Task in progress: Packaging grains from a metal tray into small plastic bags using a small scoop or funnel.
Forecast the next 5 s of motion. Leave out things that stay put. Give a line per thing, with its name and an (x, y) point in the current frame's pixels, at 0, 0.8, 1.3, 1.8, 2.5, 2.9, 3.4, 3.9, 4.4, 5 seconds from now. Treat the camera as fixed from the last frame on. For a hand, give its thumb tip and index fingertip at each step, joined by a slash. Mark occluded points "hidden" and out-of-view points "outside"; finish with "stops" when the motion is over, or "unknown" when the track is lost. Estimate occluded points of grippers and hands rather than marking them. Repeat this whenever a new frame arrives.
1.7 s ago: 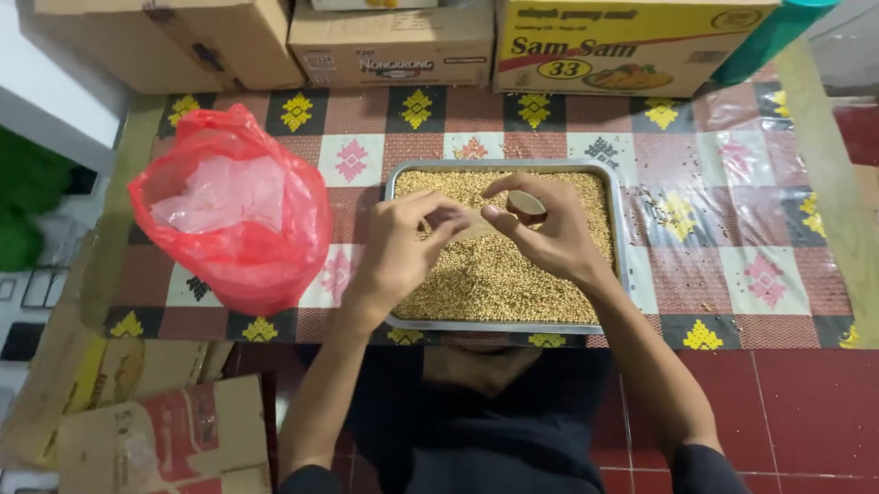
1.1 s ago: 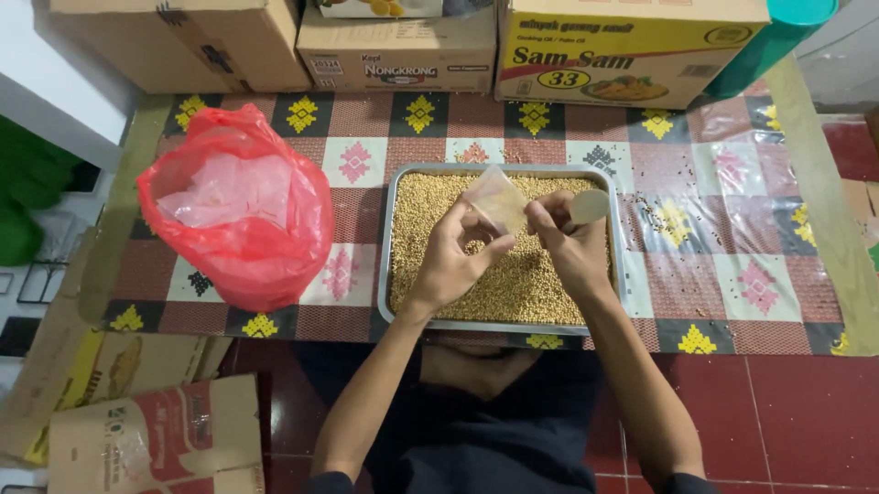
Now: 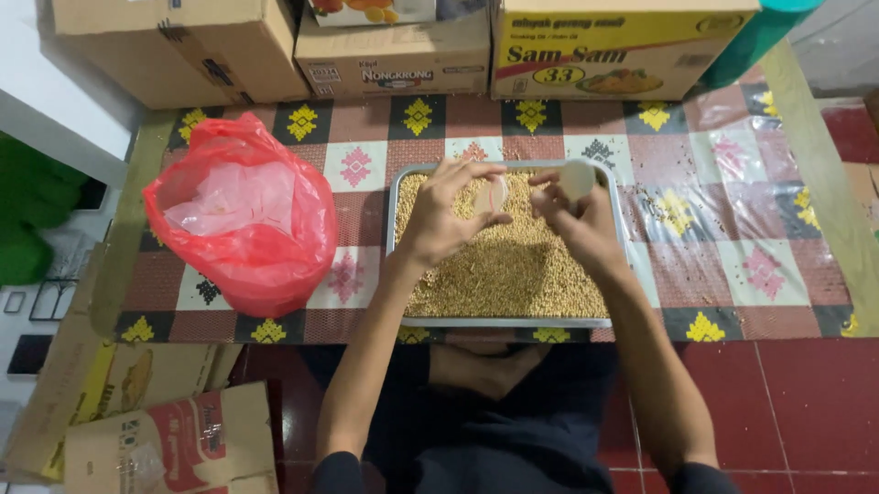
white plastic spoon: (575, 193) (544, 189) (552, 171) (554, 189) (552, 166) (545, 201) (560, 181) (547, 160) (551, 164) (563, 174)
small clear zip bag: (492, 196) (496, 203) (483, 176) (490, 185) (495, 189) (495, 190) (500, 191) (496, 188) (508, 195) (493, 188)
left hand: (507, 218)/(503, 168) (524, 228)/(513, 186) (507, 195)/(502, 150) (507, 206)/(508, 160) (530, 207)/(513, 152) (524, 205)/(513, 153) (534, 213)/(517, 155) (527, 205)/(504, 149) (515, 203)/(517, 163) (519, 200)/(510, 178)
right hand: (538, 198)/(533, 184) (517, 199)/(513, 173) (553, 172)/(549, 167) (554, 191)/(541, 185) (568, 165)/(556, 161) (549, 207)/(547, 205) (560, 176)/(565, 182) (545, 170)/(546, 161) (535, 181)/(533, 178) (566, 177)/(558, 172)

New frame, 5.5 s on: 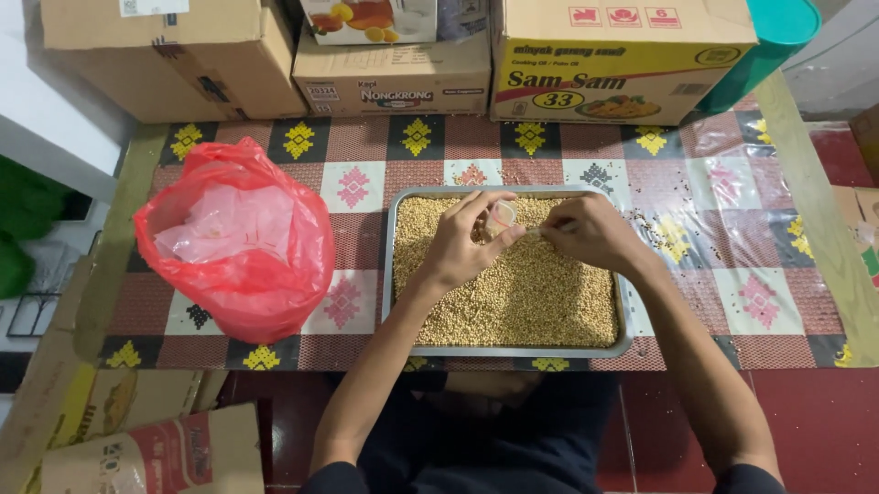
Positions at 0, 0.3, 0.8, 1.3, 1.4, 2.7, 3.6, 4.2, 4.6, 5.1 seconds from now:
white plastic spoon: (545, 229) (560, 214) (532, 209) (552, 190) (535, 203) (574, 194) (544, 204) (546, 214) (537, 236) (537, 236)
left hand: (525, 233)/(517, 203) (528, 236)/(518, 198) (528, 244)/(511, 214) (526, 242)/(507, 222) (526, 240)/(509, 224) (524, 225)/(508, 227) (532, 239)/(513, 222) (523, 230)/(506, 216) (523, 230)/(508, 210) (516, 222)/(512, 206)
right hand: (547, 236)/(548, 241) (552, 211)/(553, 211) (551, 207)/(551, 214) (545, 194)/(544, 179) (532, 215)/(524, 188) (573, 192)/(570, 197) (552, 201)/(550, 205) (551, 221)/(543, 211) (531, 213)/(522, 211) (526, 216)/(525, 217)

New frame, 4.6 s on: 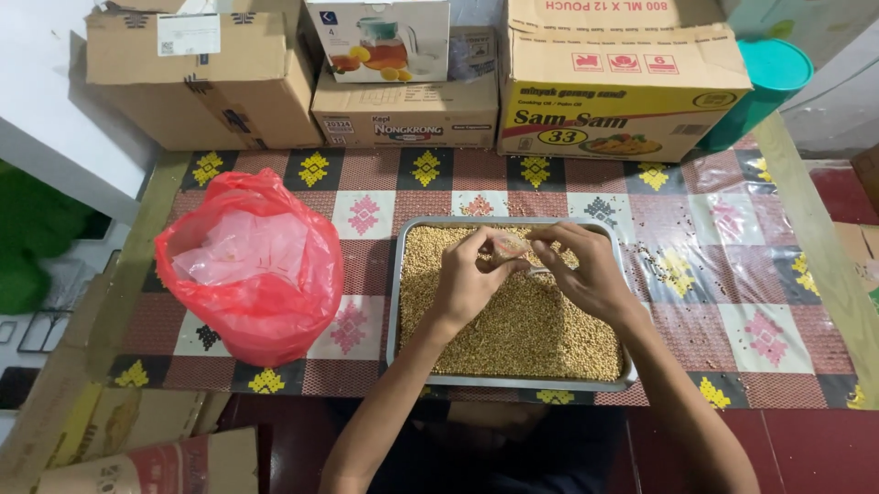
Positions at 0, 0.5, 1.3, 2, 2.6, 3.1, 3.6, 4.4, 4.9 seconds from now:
white plastic spoon: (540, 270) (540, 270) (540, 270) (553, 245) (546, 231) (547, 237) (552, 270) stops
small clear zip bag: (505, 248) (511, 251) (513, 256) (501, 245) (501, 245) (503, 247) (508, 254) (514, 258) (523, 260)
left hand: (529, 263)/(514, 243) (522, 255)/(518, 239) (518, 267)/(517, 233) (515, 256)/(503, 233) (520, 257)/(504, 230) (516, 256)/(497, 216) (517, 251)/(512, 244) (513, 250)/(514, 254) (512, 251)/(512, 252)
right hand: (536, 247)/(527, 244) (532, 250)/(531, 251) (528, 252)/(524, 251) (565, 246)/(566, 248) (557, 236)/(559, 243) (558, 243)/(558, 246) (520, 255)/(521, 253) (524, 257)/(527, 253) (534, 250)/(537, 253)

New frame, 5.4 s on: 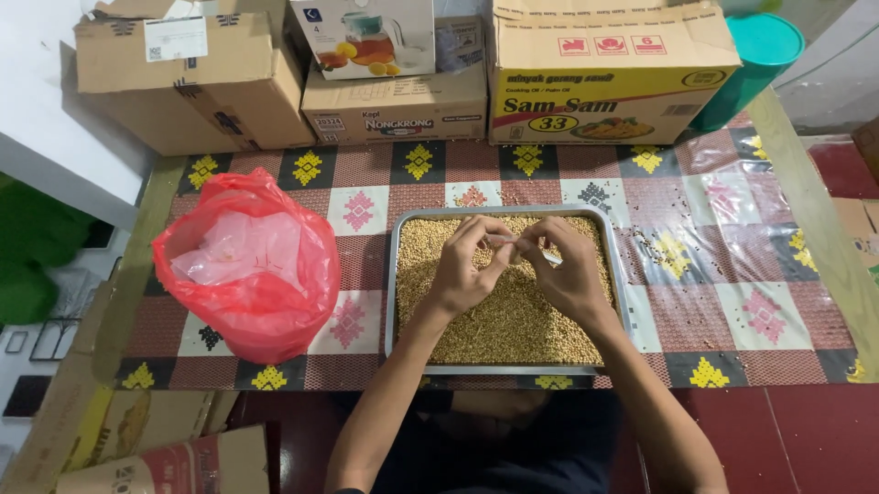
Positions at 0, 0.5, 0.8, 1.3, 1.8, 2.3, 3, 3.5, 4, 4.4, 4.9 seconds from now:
small clear zip bag: (510, 246) (509, 247) (511, 247) (513, 249) (549, 248) (650, 267) (656, 256) (667, 258) stops
small clear zip bag: hidden hidden hidden hidden hidden hidden (252, 247) (486, 270) (488, 269) (503, 264) (499, 263)
left hand: (512, 245)/(513, 241) (507, 249)/(507, 248) (507, 247)/(507, 245) (503, 244)/(503, 249) (482, 234)/(480, 216) (266, 224)/(256, 203) (258, 226)/(220, 210) (490, 257)/(480, 233) (482, 259)/(475, 239) (500, 289)/(485, 236) (517, 282)/(512, 250)
right hand: (514, 242)/(520, 247) (514, 245)/(518, 248) (516, 246)/(520, 251) (525, 244)/(529, 249) (573, 236)/(571, 238) (624, 243)/(626, 242) (602, 244)/(600, 244) (496, 269)/(499, 254) (511, 279)/(512, 280) (521, 272)/(525, 275) (540, 248)/(533, 245)

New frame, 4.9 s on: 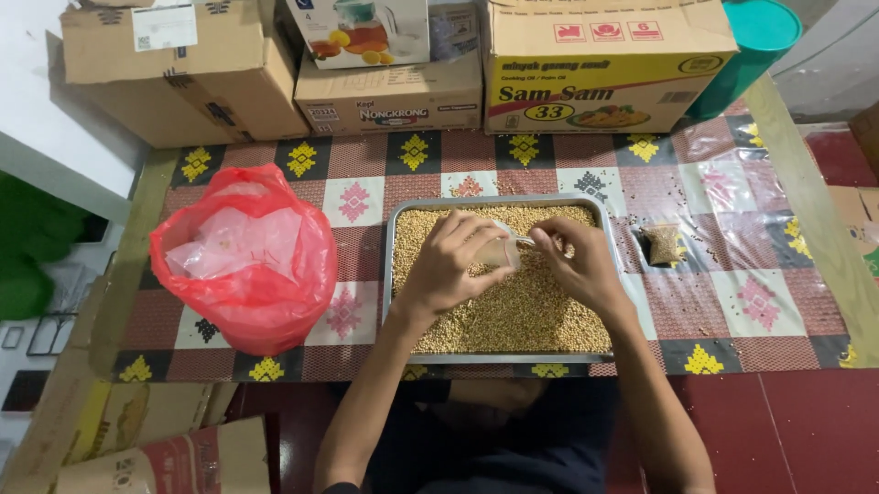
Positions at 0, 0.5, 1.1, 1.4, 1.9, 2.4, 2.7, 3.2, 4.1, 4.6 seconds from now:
white plastic spoon: (526, 242) (526, 242) (526, 242) (526, 242) (526, 242) (526, 242) (526, 242) (526, 242) (526, 234) (525, 218)
small clear zip bag: (496, 251) (493, 244) (493, 256) (493, 261) (497, 241) (499, 244) (496, 244) (496, 241) (480, 230) (487, 233)
left hand: (513, 269)/(509, 237) (507, 264)/(500, 232) (497, 249)/(490, 248) (496, 252)/(494, 256) (473, 243)/(468, 230) (479, 253)/(485, 218) (493, 273)/(503, 205) (505, 254)/(506, 225) (493, 245)/(488, 208) (511, 251)/(499, 207)
right hand: (536, 235)/(529, 232) (515, 246)/(511, 248) (516, 255)/(508, 256) (512, 263)/(506, 260) (525, 251)/(525, 251) (528, 250)/(529, 249) (523, 247)/(525, 248) (526, 242)/(521, 236) (544, 235)/(541, 235) (547, 213)/(548, 214)

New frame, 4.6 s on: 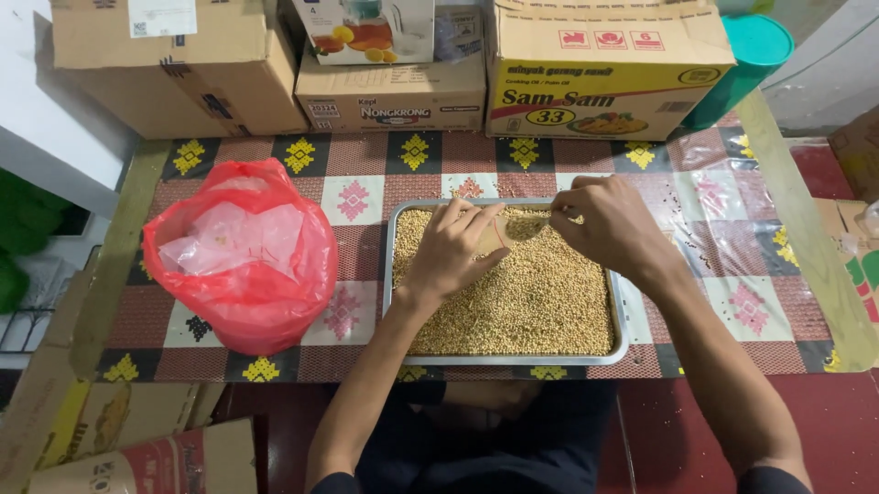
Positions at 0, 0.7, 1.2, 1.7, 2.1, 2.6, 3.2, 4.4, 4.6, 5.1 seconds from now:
white plastic spoon: (549, 220) (539, 201) (587, 209) (562, 216) (586, 193) (552, 206) (553, 215) (551, 217) (565, 221) (566, 239)
left hand: (516, 253)/(504, 209) (522, 252)/(513, 208) (520, 255)/(509, 211) (514, 248)/(506, 216) (515, 251)/(510, 214) (520, 257)/(511, 208) (522, 256)/(512, 207) (526, 254)/(516, 223) (522, 245)/(512, 223) (504, 241)/(501, 221)
right hand: (553, 216)/(552, 217) (521, 218)/(522, 194) (597, 198)/(599, 189) (558, 211)/(562, 206) (583, 189)/(584, 178) (554, 198)/(563, 186) (523, 232)/(527, 224) (529, 234)/(524, 228) (564, 197)/(542, 211) (571, 219)/(564, 238)

